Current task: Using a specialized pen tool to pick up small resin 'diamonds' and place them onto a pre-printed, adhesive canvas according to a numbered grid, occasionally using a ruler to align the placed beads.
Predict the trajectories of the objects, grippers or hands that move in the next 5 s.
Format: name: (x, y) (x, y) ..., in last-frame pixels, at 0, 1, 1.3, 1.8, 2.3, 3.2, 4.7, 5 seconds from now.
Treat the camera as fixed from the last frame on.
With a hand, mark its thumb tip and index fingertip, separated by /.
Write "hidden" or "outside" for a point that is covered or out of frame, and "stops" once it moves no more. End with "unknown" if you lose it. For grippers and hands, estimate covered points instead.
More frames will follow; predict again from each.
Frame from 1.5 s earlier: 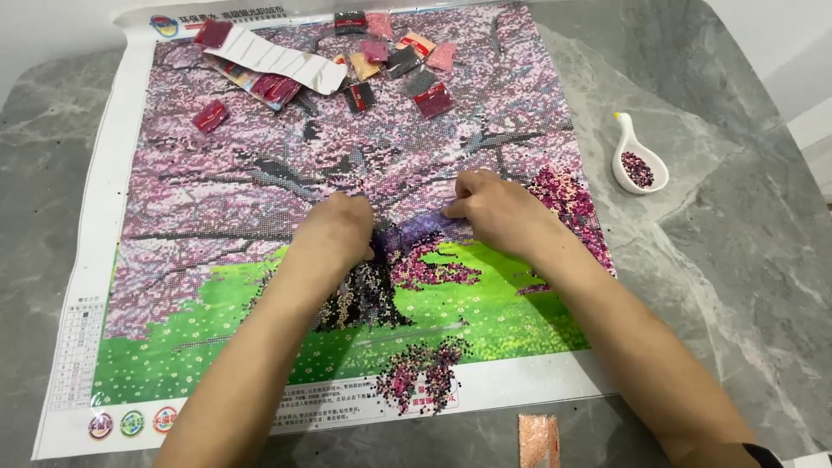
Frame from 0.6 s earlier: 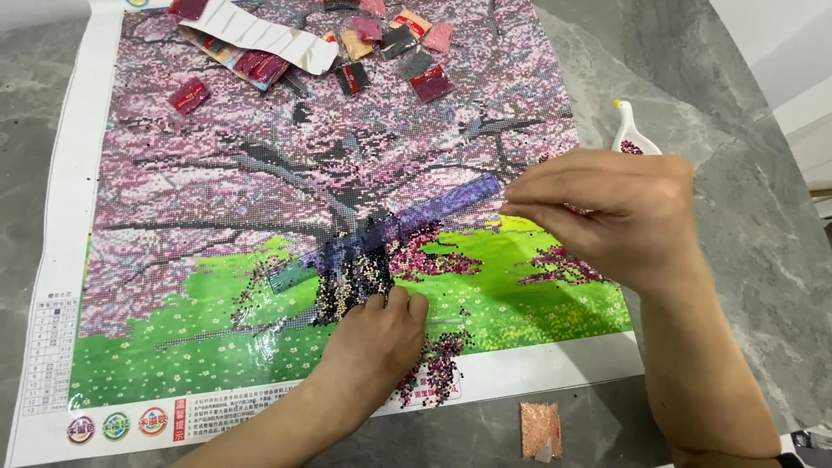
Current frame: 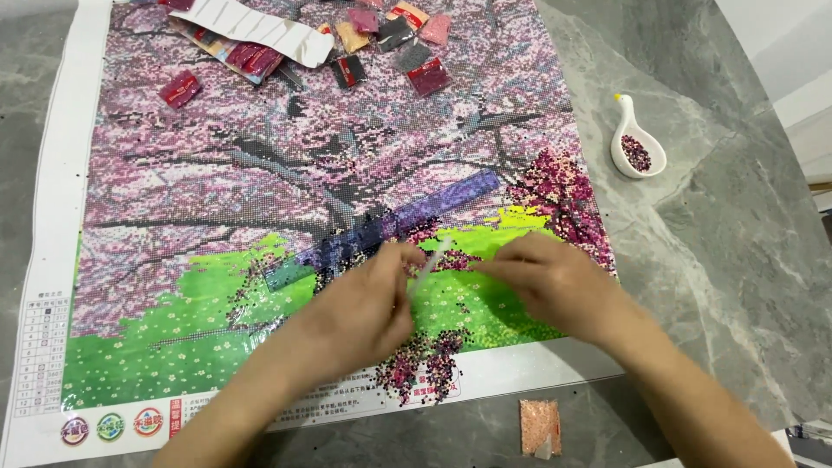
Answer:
translucent white pen tool: (424, 272) (403, 263) (415, 313) (409, 324) (412, 312) (416, 331) (401, 323) (408, 317)
left hand: (408, 317)/(423, 270) (442, 282)/(434, 262) (458, 329)/(444, 312) (459, 337)/(440, 324) (452, 333)/(429, 311) (460, 347)/(434, 326) (454, 339)/(423, 318) (456, 336)/(427, 314)
right hand: (507, 275)/(477, 265) (475, 330)/(471, 287) (484, 344)/(495, 297) (491, 350)/(504, 305) (490, 371)/(514, 321) (496, 374)/(524, 320) (500, 357)/(503, 346) (502, 359)/(501, 348)

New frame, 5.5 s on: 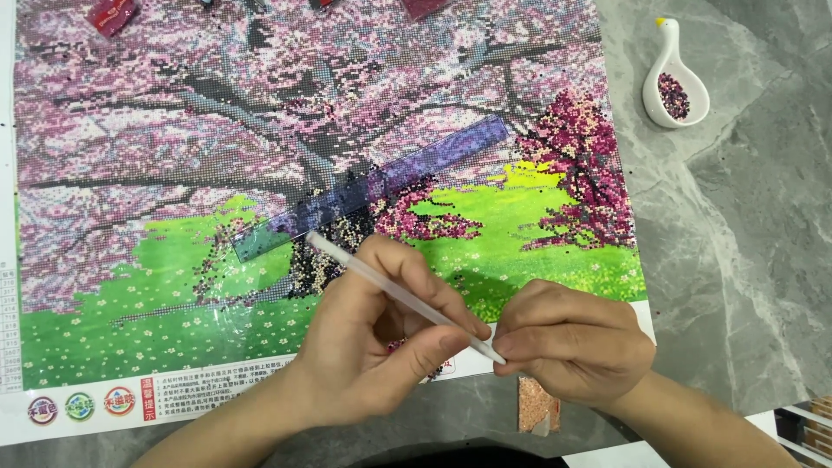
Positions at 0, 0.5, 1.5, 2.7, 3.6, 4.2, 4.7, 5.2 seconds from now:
translucent white pen tool: (406, 299) (409, 291) (355, 234) (214, 155) (344, 105) (389, 130) (398, 133) (388, 125)
transparent blue ruler: (370, 189) (370, 189) (370, 189) (370, 189) (366, 222) (368, 231) stops
left hand: (461, 338)/(425, 296) (460, 329)/(435, 288) (412, 265)/(386, 225) (296, 168)/(275, 155) (393, 127)/(398, 127) (424, 155)/(422, 152) stops
right hand: (499, 366)/(500, 346) (494, 367)/(497, 343) (503, 332)/(512, 307) (453, 254)/(430, 238) (446, 184)/(439, 175) (441, 176)/(443, 171) (446, 171)/(442, 170) (448, 169)/(442, 171)

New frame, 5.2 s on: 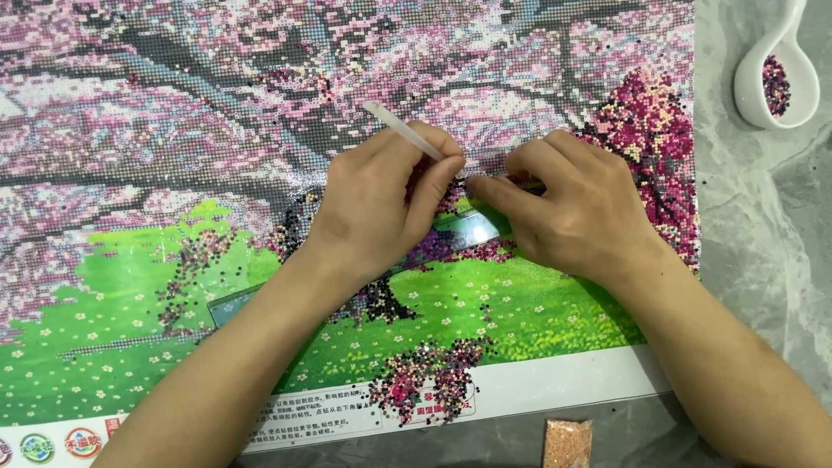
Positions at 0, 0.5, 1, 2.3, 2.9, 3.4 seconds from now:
translucent white pen tool: (415, 138) (386, 113) (254, 94) (129, 50) stops
transparent blue ruler: (377, 260) (365, 270) (344, 285) (348, 211) (337, 223) (338, 222)
left hand: (456, 162)/(455, 157) (438, 158)/(431, 159) (217, 134)/(217, 95) (300, 244)/(304, 208) (400, 179)/(402, 205) (392, 191)/(390, 211)
right hand: (483, 180)/(475, 183) (468, 214)/(471, 209) (507, 214)/(487, 218) (494, 193)/(459, 189) (498, 194)/(467, 190) (502, 196)/(469, 195)

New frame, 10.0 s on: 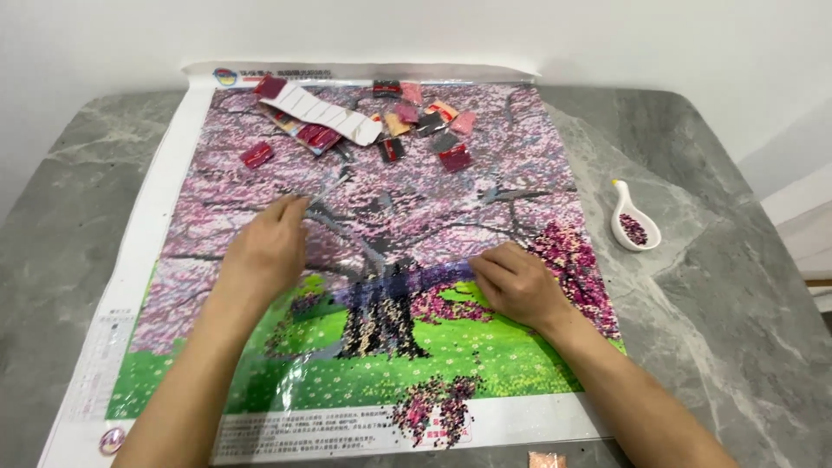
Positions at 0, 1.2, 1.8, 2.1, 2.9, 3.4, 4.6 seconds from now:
translucent white pen tool: (312, 199) (375, 256) (383, 276) (402, 291) (414, 283) (413, 285) (414, 277)
transparent blue ruler: (389, 285) (407, 275) stops
left hand: (295, 219)/(304, 197) (440, 265)/(431, 251) (454, 294)/(436, 277) (467, 326)/(451, 301) (470, 328)/(458, 304) (471, 327)/(458, 303) (465, 323)/(454, 303)
right hand: (474, 269)/(468, 268) (486, 267)/(495, 258) (493, 317)/(509, 290) (507, 351)/(532, 313) (513, 356)/(531, 334) stops

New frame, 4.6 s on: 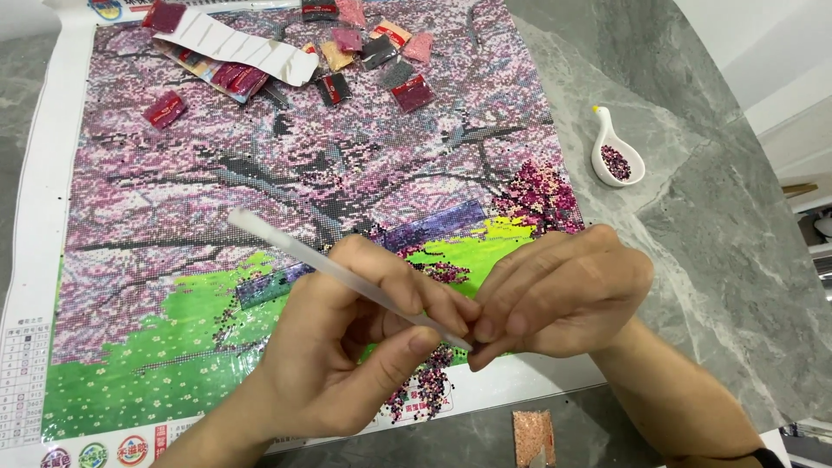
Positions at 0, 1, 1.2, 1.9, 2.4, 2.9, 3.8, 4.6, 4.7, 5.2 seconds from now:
translucent white pen tool: (351, 281) (354, 279) (352, 277) (355, 278) (356, 283) (368, 268) (366, 271) (365, 270) (368, 269) (395, 268)
left hand: (426, 336)/(410, 309) (428, 338)/(413, 310) (428, 333)/(411, 304) (427, 338)/(413, 310) (433, 337)/(413, 307) (424, 330)/(411, 297) (430, 330)/(411, 296) (431, 325)/(411, 296) (433, 327)/(414, 296) (435, 325)/(422, 289)
right hand: (492, 356)/(507, 326) (489, 358)/(509, 329) (494, 356)/(508, 330) (494, 355)/(509, 329) (495, 361)/(513, 337) (488, 371)/(513, 334) (479, 370)/(515, 329) (477, 371)/(522, 329) (476, 372)/(519, 331) (490, 376)/(527, 334)

